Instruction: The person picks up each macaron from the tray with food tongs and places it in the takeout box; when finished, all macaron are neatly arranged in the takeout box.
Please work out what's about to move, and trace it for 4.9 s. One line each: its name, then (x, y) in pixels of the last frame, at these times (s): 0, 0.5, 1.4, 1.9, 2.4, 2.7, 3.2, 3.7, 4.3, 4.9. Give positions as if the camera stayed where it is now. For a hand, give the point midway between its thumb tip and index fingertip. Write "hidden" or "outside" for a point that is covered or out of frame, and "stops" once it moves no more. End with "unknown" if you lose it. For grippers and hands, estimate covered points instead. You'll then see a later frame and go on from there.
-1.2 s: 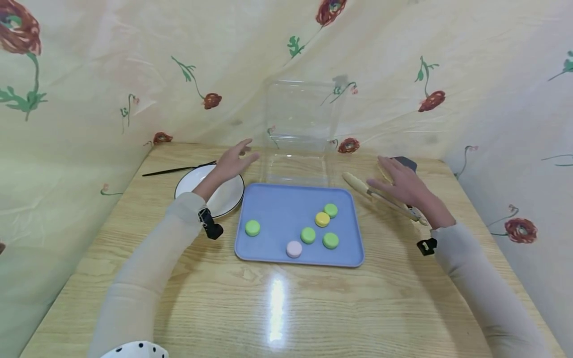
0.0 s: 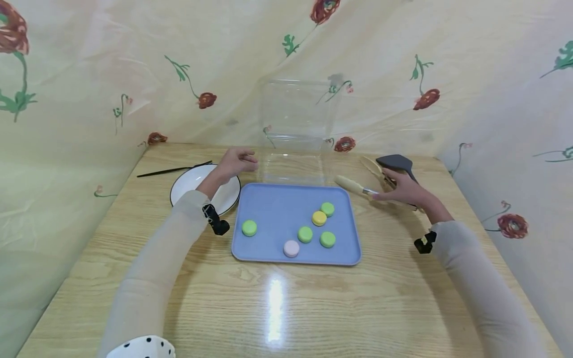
food tongs with cream tips: (381, 188) (380, 187) (388, 173) (374, 175) (344, 194) (327, 205) (310, 215) (299, 219) (294, 219) (294, 218)
right hand: (387, 182) (385, 182) (395, 168) (378, 172) (351, 191) (334, 204) (318, 213) (303, 218) (298, 218) (298, 218)

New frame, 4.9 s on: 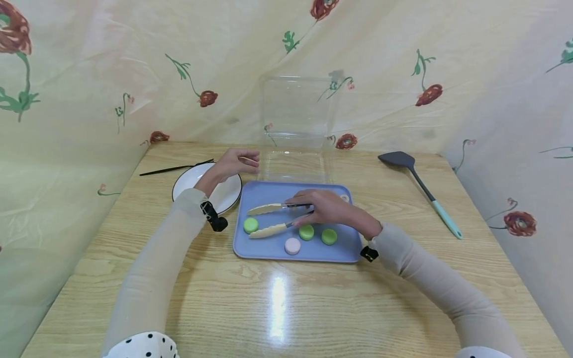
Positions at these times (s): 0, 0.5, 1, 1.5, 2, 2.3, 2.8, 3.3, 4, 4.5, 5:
food tongs with cream tips: (294, 216) (293, 214) (294, 213) (300, 209) (318, 175) (324, 155) (318, 148) (309, 149) (308, 153) (310, 153) (314, 152)
green macaron: (251, 225) (250, 223) (250, 222) (256, 216) (274, 177) (282, 152) (280, 141) (275, 145) (276, 150) (278, 155) (278, 155)
right hand: (299, 216) (299, 215) (299, 215) (306, 210) (327, 177) (334, 157) (325, 147) (316, 149) (315, 154) (316, 153) (321, 152)

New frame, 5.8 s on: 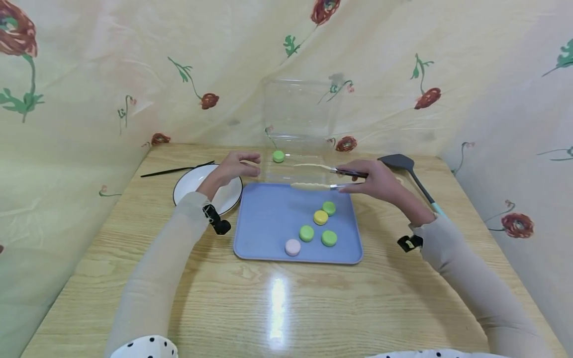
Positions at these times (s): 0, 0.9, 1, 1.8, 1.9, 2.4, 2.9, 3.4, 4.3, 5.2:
food tongs with cream tips: (338, 179) (376, 201) (376, 202) (372, 202) (373, 202) (370, 201) (371, 201) (370, 200) (364, 185) (329, 165)
green macaron: (329, 208) (329, 208) (329, 208) (329, 208) (329, 208) (329, 203) (329, 203) (330, 203) (322, 183) (298, 161)
right hand: (347, 179) (384, 201) (385, 203) (379, 204) (379, 203) (377, 202) (378, 202) (377, 200) (373, 186) (339, 165)

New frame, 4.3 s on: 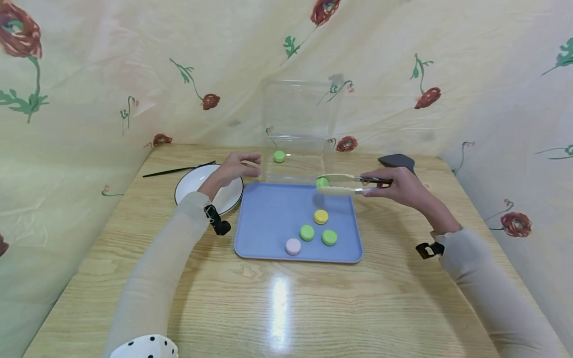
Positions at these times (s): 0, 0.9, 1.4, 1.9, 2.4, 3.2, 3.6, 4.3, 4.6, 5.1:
food tongs with cream tips: (364, 185) (329, 164) (316, 162) (307, 160) (304, 162) (306, 161) (314, 163) (333, 206) (333, 217) (324, 217)
green macaron: (322, 183) (298, 161) (285, 159) (279, 161) (277, 164) stops
right hand: (373, 186) (339, 165) (324, 161) (315, 161) (312, 162) (314, 161) (322, 162) (342, 206) (343, 217) (334, 217)

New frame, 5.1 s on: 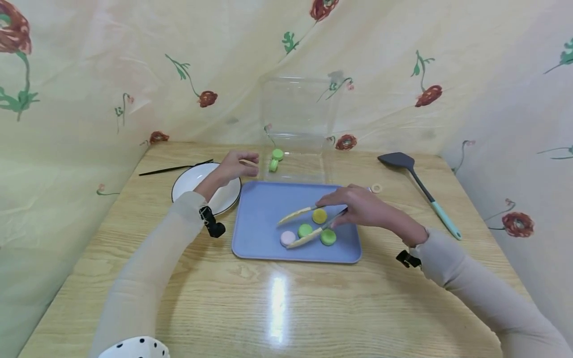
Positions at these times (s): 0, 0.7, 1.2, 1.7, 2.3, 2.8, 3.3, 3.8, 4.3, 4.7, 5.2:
food tongs with cream tips: (323, 217) (320, 203) (318, 203) (310, 203) (309, 199) (319, 182) (329, 154) (328, 149) (325, 151) stops
pale pink macaron: (287, 239) (281, 216) (280, 216) (272, 217) (269, 210) (276, 187) (288, 151) (293, 144) (292, 149) stops
green macaron: (305, 231) (298, 213) stops
right hand: (333, 218) (328, 204) (325, 204) (318, 205) (318, 201) (329, 183) (340, 155) (337, 150) (332, 151) stops

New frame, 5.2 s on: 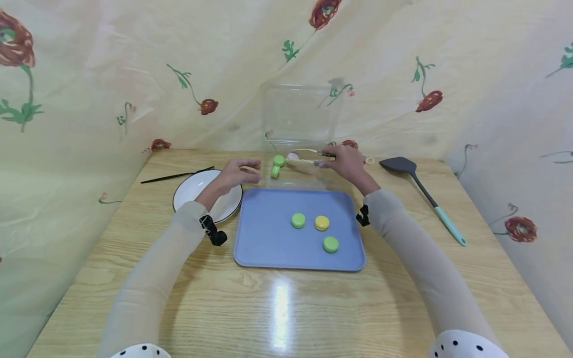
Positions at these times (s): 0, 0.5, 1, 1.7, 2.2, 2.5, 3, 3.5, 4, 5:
food tongs with cream tips: (322, 158) (322, 158) (323, 157) (329, 161) (336, 193) (341, 204) (334, 206) (328, 202) stops
green macaron: (298, 220) (298, 220) (298, 220) (298, 220) (298, 220) (298, 220) (298, 220) (292, 213) stops
right hand: (330, 158) (329, 158) (331, 157) (338, 163) (346, 193) (350, 204) (344, 207) (336, 203) stops

